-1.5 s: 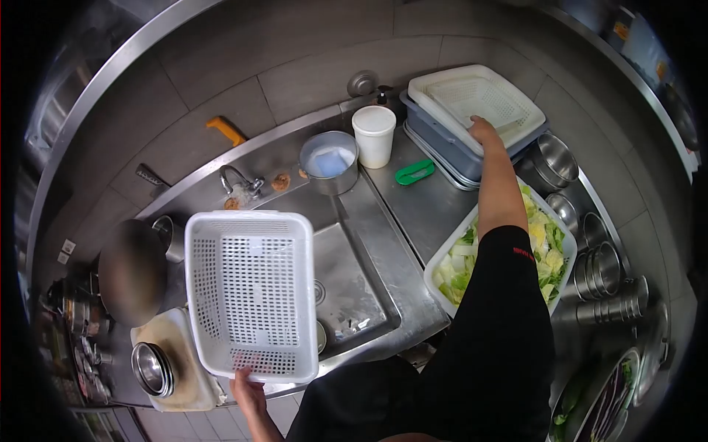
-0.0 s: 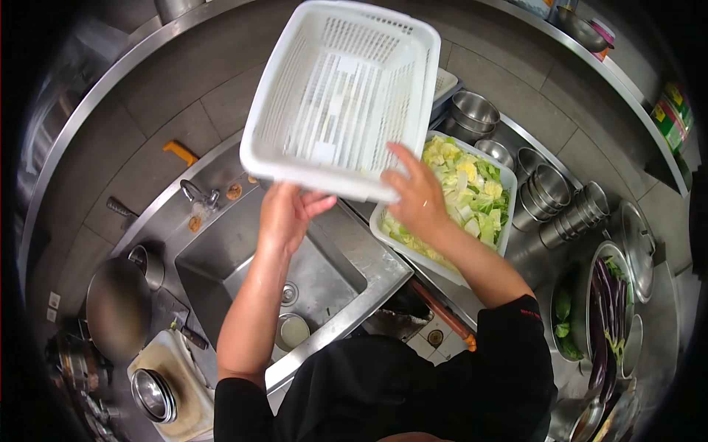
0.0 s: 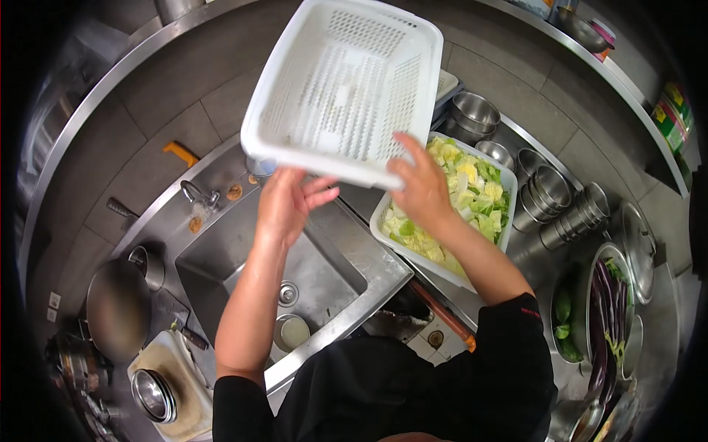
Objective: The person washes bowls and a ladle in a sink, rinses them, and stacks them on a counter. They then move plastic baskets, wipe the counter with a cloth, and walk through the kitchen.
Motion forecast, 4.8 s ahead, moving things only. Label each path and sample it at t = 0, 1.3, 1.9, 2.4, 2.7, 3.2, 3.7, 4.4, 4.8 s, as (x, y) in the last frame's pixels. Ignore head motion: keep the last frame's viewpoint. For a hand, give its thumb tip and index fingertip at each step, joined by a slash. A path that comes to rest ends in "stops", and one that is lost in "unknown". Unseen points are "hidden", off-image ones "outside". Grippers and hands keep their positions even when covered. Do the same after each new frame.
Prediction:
stack of steel bowls: (153, 396) (153, 396) (165, 378) (210, 293) (169, 324) outside outside hidden hidden
small steel bowl: (149, 396) (149, 396) (161, 375) (169, 422) outside outside outside hidden hidden
left hand: (297, 155)/(312, 150) outside outside outside outside outside outside outside outside
right hand: (383, 187)/(387, 164) (163, 378)/(163, 363) (174, 373)/(176, 369) (227, 312)/(221, 310) (185, 328)/(183, 328) outside outside unknown

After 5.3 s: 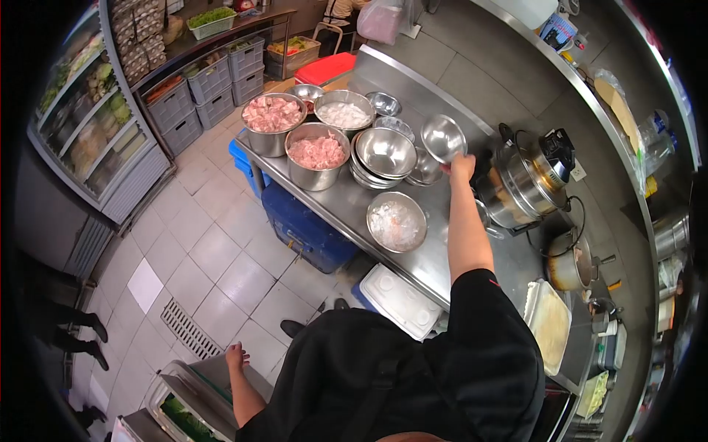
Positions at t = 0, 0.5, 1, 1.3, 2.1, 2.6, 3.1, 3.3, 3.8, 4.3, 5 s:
small steel bowl: (444, 138) (423, 165) stops
light green towel: (460, 334) (460, 334) (460, 334) (460, 334) (460, 334) (460, 348) (458, 364) (456, 366) (463, 364) (441, 355) (450, 352)
left hand: (240, 338)/(241, 343) (275, 348)/(271, 353) (278, 303)/(285, 312) (289, 328)/(288, 335) (313, 331)/(309, 333) (383, 365)/(378, 363) (484, 349)/(474, 357) (488, 354)/(472, 359) (498, 359)/(489, 359) (451, 351)/(445, 362) (472, 383)/(469, 381)
right hand: (456, 148)/(461, 151) (462, 164)/(461, 167) (367, 256)/(352, 252) (346, 291)/(340, 289) (447, 356)/(449, 354) (449, 339)/(453, 337) (469, 361)/(458, 362) (447, 368)/(437, 369) (460, 337)/(454, 338) (449, 354)/(440, 353) (456, 350)/(445, 353)

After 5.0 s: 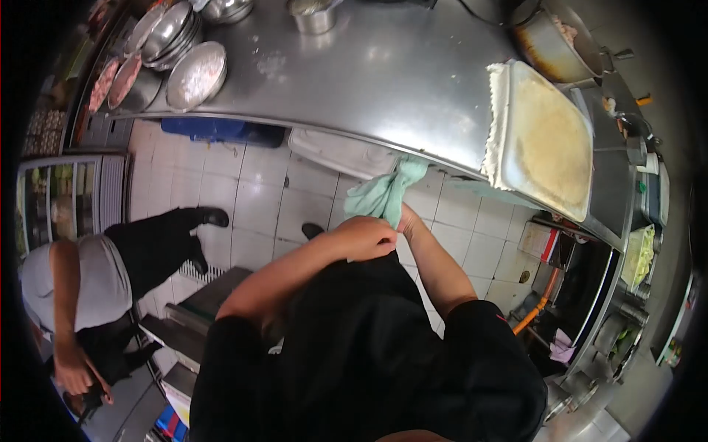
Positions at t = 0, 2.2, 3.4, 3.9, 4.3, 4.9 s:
light green towel: (385, 192) (399, 173) hidden hidden hidden hidden
left hand: (389, 247)/(389, 242) (295, 264)/(290, 264) (219, 236)/(226, 240) (179, 197)/(182, 203) (150, 167)/(153, 174) (105, 179)/(110, 185)
right hand: (375, 189)/(360, 197) (372, 187)/(377, 181) (217, 171)/(223, 172) (252, 142)/(260, 146) (184, 130)/(190, 134) (134, 123)/(137, 126)

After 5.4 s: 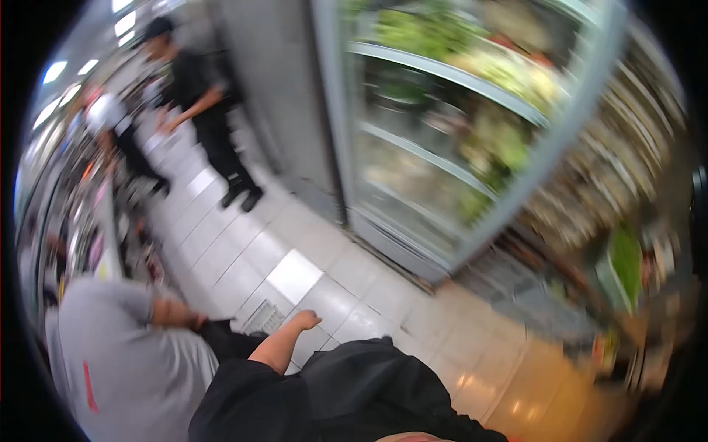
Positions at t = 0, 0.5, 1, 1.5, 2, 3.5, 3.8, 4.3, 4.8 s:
left hand: (321, 318)/(314, 318) (303, 346)/(304, 350) (244, 272)/(249, 276) (224, 276)/(229, 282) (177, 240)/(180, 246) (143, 181)/(144, 186) (144, 155)/(144, 158) (153, 148)/(153, 150) (161, 136)/(161, 139)
right hand: (426, 373)/(424, 378) (386, 275)/(388, 279) (313, 224)/(317, 228) (260, 195)/(265, 198) (215, 184)/(219, 186) (180, 156)/(183, 156) (178, 133)/(181, 135) (187, 117)/(189, 118) (176, 107)/(178, 108)

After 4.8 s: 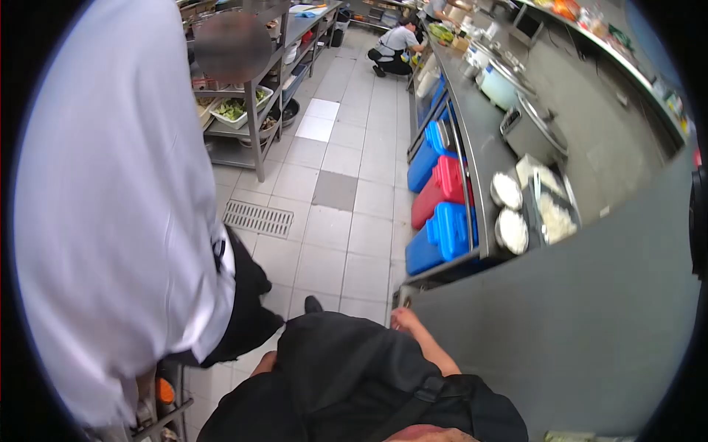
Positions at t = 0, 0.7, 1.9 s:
left hand: (286, 361)/(283, 357) (299, 206)/(294, 210) (321, 26)/(319, 27)
right hand: (390, 310)/(389, 313) (384, 174)/(384, 180) (363, 81)/(364, 86)

